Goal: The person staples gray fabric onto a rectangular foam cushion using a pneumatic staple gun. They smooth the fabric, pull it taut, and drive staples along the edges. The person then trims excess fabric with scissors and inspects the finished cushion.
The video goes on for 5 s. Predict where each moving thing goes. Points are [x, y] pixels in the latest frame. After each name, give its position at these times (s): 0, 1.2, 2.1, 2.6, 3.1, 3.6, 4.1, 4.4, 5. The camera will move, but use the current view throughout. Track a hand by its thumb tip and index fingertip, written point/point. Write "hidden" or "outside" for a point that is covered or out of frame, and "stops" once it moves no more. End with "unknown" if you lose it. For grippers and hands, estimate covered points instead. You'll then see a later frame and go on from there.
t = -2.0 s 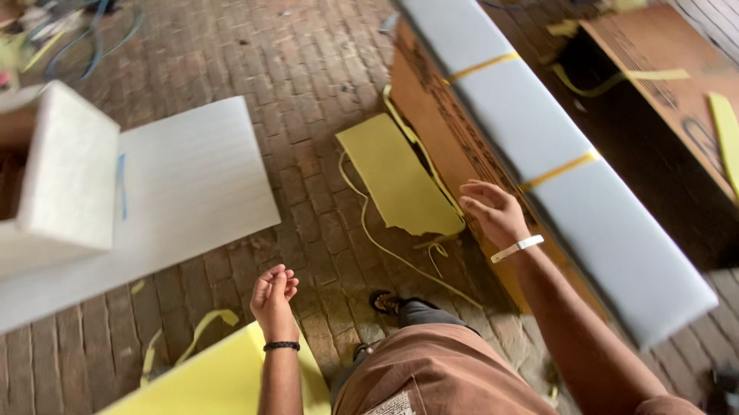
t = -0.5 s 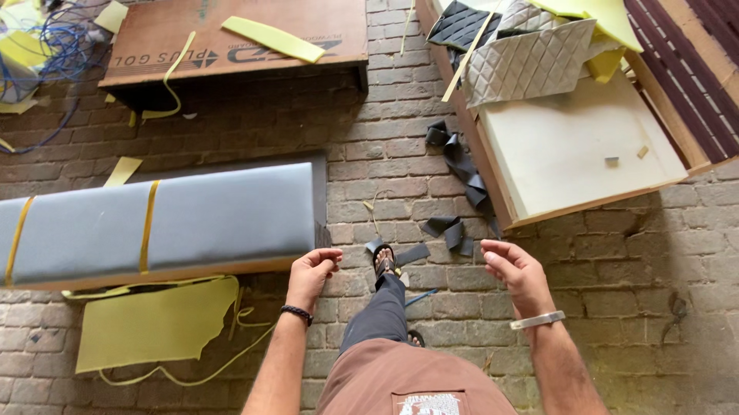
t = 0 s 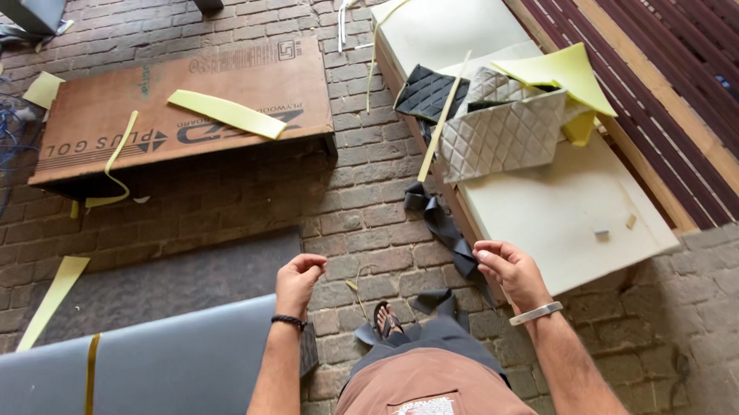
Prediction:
left hand: [321, 267]/[325, 262] outside outside outside outside outside outside outside outside
right hand: [484, 256]/[479, 249] outside outside outside outside outside outside outside outside

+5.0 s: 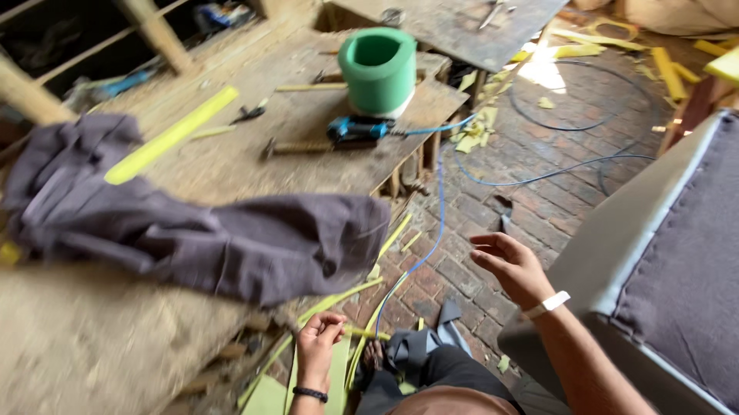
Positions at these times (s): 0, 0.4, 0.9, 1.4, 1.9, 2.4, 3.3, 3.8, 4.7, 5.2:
long flat rusty metal blade: hidden [466, 15] [466, 15] [466, 15] [464, 17] [474, 38] [682, 27] outside outside outside
left hand: [337, 324]/[338, 321] [351, 228]/[353, 227] [459, 89]/[462, 89] [474, 54]/[472, 50] [461, 30]/[467, 19] [458, 48]/[464, 45] [665, 47]/[666, 47] outside outside outside
right hand: [474, 254]/[471, 240] [511, 105]/[511, 100] [566, 35]/[563, 35] [568, 30]/[565, 33] [550, 19]/[547, 23] [543, 20]/[540, 26] [644, 62]/[644, 67] outside outside outside

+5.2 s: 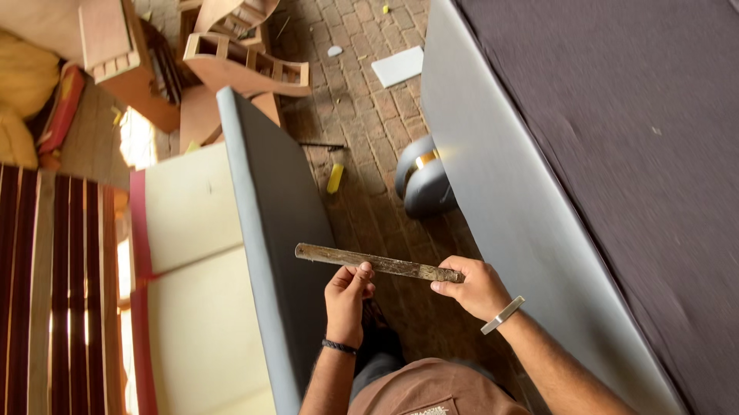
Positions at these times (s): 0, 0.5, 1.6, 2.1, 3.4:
long flat rusty metal blade: [379, 264] [343, 55] outside outside outside
left hand: [364, 264]/[366, 272] [342, 90]/[347, 102] outside outside outside
right hand: [433, 285]/[438, 281] [387, 109]/[393, 106] outside outside outside

